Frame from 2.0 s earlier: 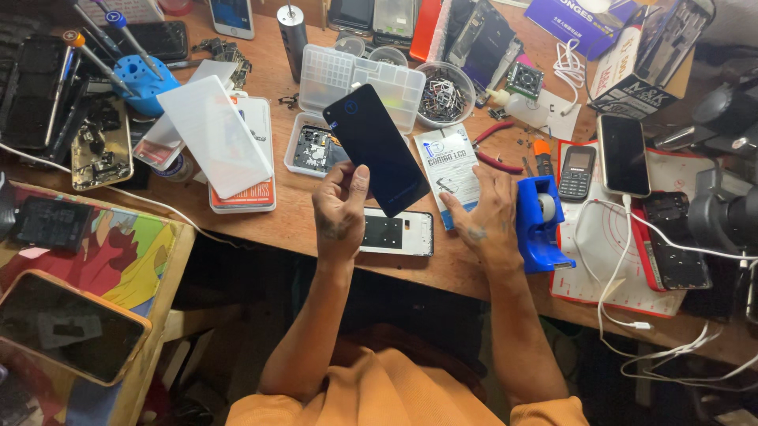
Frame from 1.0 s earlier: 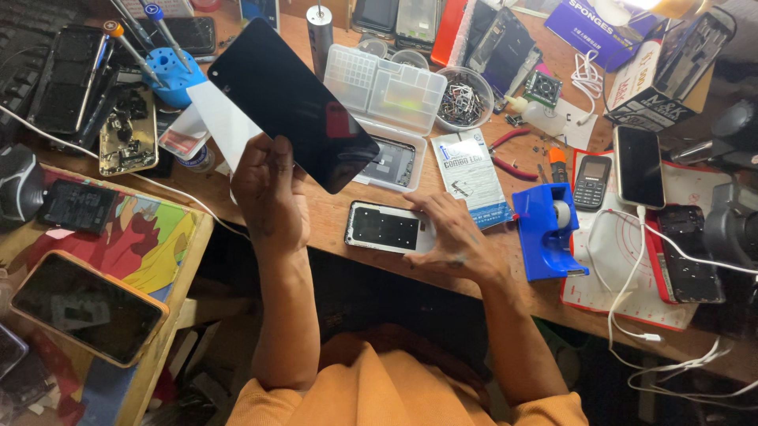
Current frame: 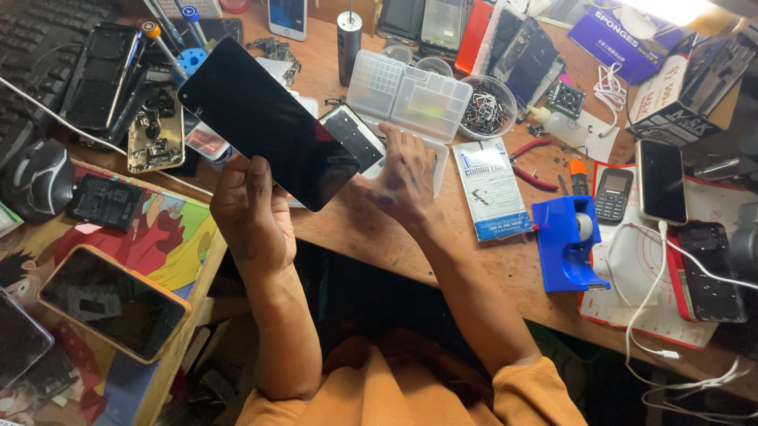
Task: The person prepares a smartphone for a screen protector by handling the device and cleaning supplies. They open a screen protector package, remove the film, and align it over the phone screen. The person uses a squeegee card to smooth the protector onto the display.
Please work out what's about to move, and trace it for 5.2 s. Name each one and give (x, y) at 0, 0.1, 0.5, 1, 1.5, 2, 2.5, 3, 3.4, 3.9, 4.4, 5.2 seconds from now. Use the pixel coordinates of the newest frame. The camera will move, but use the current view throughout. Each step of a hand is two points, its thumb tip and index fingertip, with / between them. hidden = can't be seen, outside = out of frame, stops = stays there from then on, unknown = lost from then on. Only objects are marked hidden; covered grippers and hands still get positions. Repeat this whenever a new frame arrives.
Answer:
black phone display panel: (269, 123) (270, 123) (275, 127) (424, 175) (467, 225) (454, 240) (423, 248) (426, 244) (441, 244) (422, 245) stops
left hand: (260, 161)/(267, 163) (262, 159)/(269, 165) (263, 162)/(270, 164) (401, 201)/(407, 199) (451, 249)/(453, 244) (444, 265)/(444, 256) (376, 221)/(380, 211) (377, 218)/(378, 208) (380, 218)/(380, 207) (372, 219)/(377, 205) (375, 223)/(379, 209) (380, 231)/(381, 213)
right hand: (344, 171)/(383, 123) (345, 175)/(383, 127) (350, 178)/(388, 127) (494, 188)/(508, 166) (458, 290)/(485, 220) (441, 287)/(458, 213) (417, 283)/(432, 213) (422, 278)/(425, 212) (438, 277)/(441, 212) (423, 280)/(423, 212) (421, 278)/(421, 216) (411, 270)/(420, 220)

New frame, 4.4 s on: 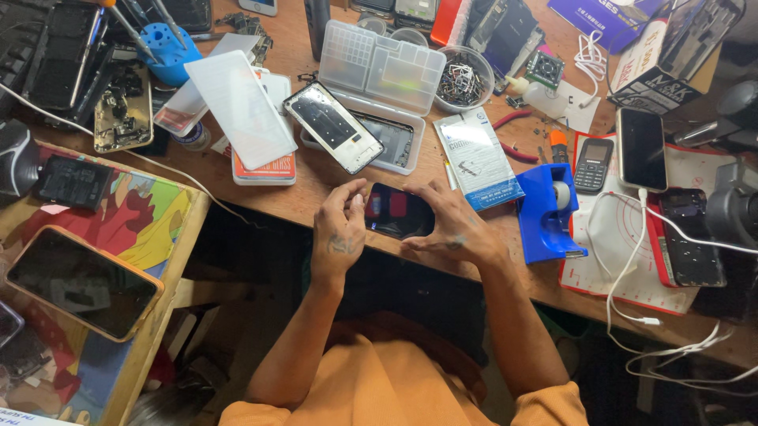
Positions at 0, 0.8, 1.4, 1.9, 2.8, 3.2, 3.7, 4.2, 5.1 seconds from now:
dark green-edged screen protector packages: hidden outside outside outside outside (121, 103) (475, 193) (459, 166) (453, 165)
left hand: (358, 194)/(362, 181) (363, 202)/(364, 184) (358, 206)/(360, 192) (289, 189)/(289, 179) outside (134, 121)/(145, 126) (419, 200)/(448, 191) (409, 173)/(434, 174) (417, 175)/(433, 164)
right hand: (406, 249)/(405, 187) (396, 242)/(404, 192) (396, 240)/(406, 190) (394, 237)/(412, 184) (391, 228)/(409, 171) (401, 212)/(422, 163) (451, 219)/(473, 177) (493, 175)/(471, 160) (466, 183)/(466, 164)

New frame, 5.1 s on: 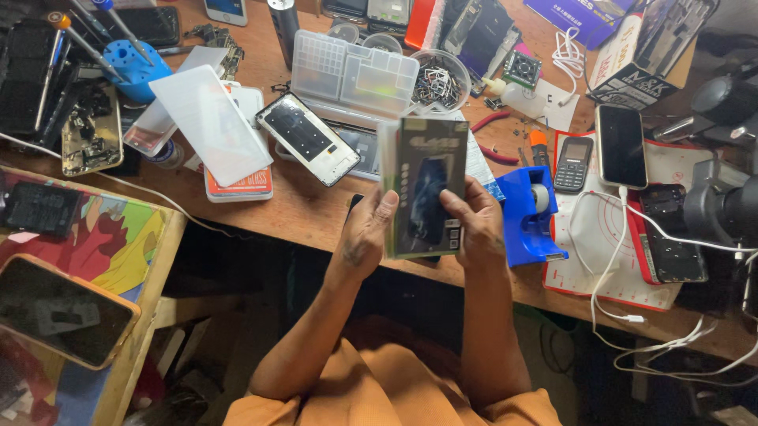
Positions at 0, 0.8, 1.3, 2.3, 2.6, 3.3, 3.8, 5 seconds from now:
dark green-edged screen protector packages: (424, 187) (548, 179) (542, 187) (541, 185) (496, 175) (459, 160) (432, 165) (432, 165)
clear glass protector with blue tab: hidden hidden hidden (425, 163) (359, 165) (302, 199) (353, 202) (323, 136)
white translucent protector sleeve: (211, 125) (211, 125) (211, 125) (211, 125) (211, 125) (211, 125) (211, 125) (286, 174)
left hand: (391, 193)/(409, 178) (426, 205)/(422, 187) (464, 186)/(423, 138) (427, 163)/(417, 146) (354, 155)/(357, 139) (279, 186)/(272, 160) (331, 179)/(329, 153) (272, 189)/(283, 189)
right hand: (446, 195)/(445, 174) (567, 198)/(559, 171) (554, 200)/(544, 175) (556, 198)/(546, 179) (514, 181)/(521, 156) (479, 158)/(514, 131) (414, 176)/(415, 151) (342, 178)/(342, 160)

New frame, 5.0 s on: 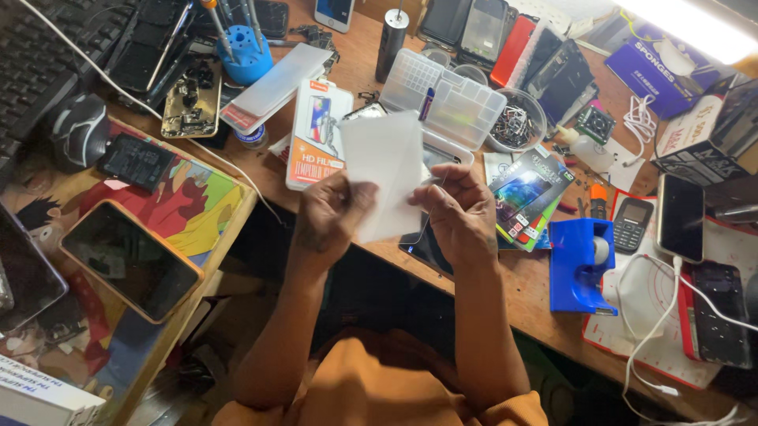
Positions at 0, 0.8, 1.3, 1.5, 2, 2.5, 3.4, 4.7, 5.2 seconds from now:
clear glass protector with blue tab: (426, 148) (620, 132) (606, 139) (557, 144) (523, 172) (512, 190) (466, 223) (458, 254) (474, 245)
white translucent protector sleeve: (383, 175) (483, 226) (482, 227) (469, 243) (482, 228) (483, 246) (462, 240) (459, 263) (476, 254)
white and orange tempered glass case: (317, 136) (317, 136) (317, 136) (317, 136) (317, 136) (317, 136) (328, 133) (429, 194) (435, 213)
left hand: (375, 187)/(378, 189) (490, 220)/(483, 209) (491, 223)/(478, 210) (480, 219)/(482, 217) (475, 191)/(483, 210) (492, 187)/(500, 212) (360, 174)/(320, 140) (431, 245)/(402, 217) (448, 250)/(415, 225)
right hand: (436, 190)/(437, 173) (596, 191)/(621, 172) (583, 190)/(606, 166) (552, 189)/(568, 166) (518, 198)/(529, 175) (533, 200)/(555, 170) (481, 223)/(504, 184) (475, 235)/(488, 180) (488, 224)/(507, 186)

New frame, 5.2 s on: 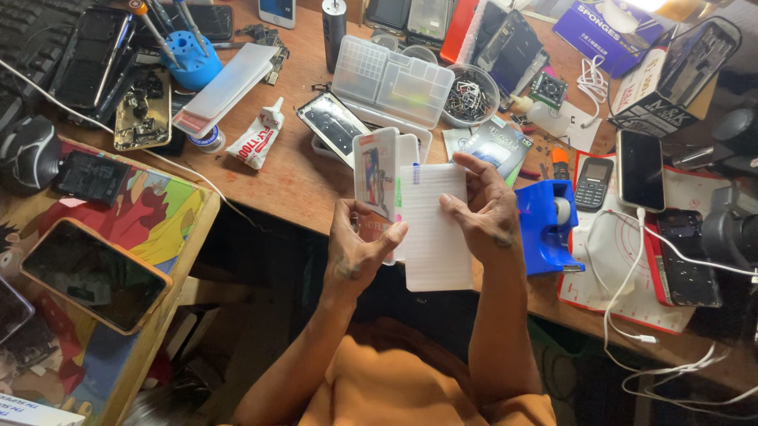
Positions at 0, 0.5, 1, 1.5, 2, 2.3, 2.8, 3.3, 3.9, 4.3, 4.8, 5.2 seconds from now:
white translucent protector sleeve: (435, 227) (438, 206) (436, 214) (440, 195) (441, 198) hidden hidden hidden hidden hidden hidden hidden
white and orange tempered glass case: (379, 189) (403, 202) (403, 205) (408, 191) (412, 190) (414, 184) (426, 184) (419, 165) (365, 189) (226, 176) (131, 182) (120, 188)
left hand: (403, 226)/(372, 207) (429, 243)/(387, 218) (429, 240)/(390, 222) (436, 231)/(392, 212) (438, 227)/(396, 208) (447, 225)/(398, 194) (409, 226)/(416, 217) (386, 196)/(407, 202) (319, 196)/(337, 211) (159, 218)/(157, 210) (212, 250)/(202, 234) (334, 220)/(334, 206)
right hand: (442, 196)/(457, 156) (422, 182)/(456, 138) (431, 184)/(450, 146) (437, 187)/(451, 165) (441, 182)/(456, 160) (446, 187)/(444, 159) (449, 191)/(461, 153) (445, 200)/(434, 198) (404, 196)/(389, 190) (277, 205)/(275, 195) (181, 177)/(172, 168) (346, 173)/(346, 155)

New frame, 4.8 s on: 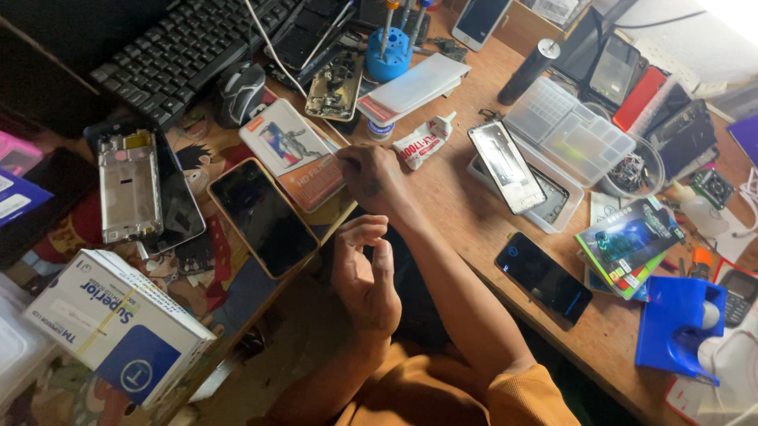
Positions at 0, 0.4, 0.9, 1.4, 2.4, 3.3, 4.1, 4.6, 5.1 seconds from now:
dark green-edged screen protector packages: (630, 244) (630, 244) (638, 229) (631, 226) (623, 246) (648, 234) (642, 221) (613, 235) (600, 242)
red and green screen protector package: hidden hidden hidden hidden hidden (407, 126) (218, 172) (308, 213) (308, 213)
left hand: (383, 244)/(379, 227) (489, 253)/(496, 240) (658, 266)/(646, 220) (658, 260)/(628, 217) (620, 219)/(611, 213) (382, 148)/(382, 128) (195, 187)/(178, 186) (661, 202)/(650, 169) (622, 181)/(619, 191)
right hand: (344, 165)/(338, 154) (506, 211)/(510, 194) (661, 293)/(671, 278) (646, 282)/(658, 268) (642, 297)/(660, 280) (656, 289)/(681, 277) (648, 272)/(676, 260) (644, 288)/(665, 262) (648, 280)/(665, 257)

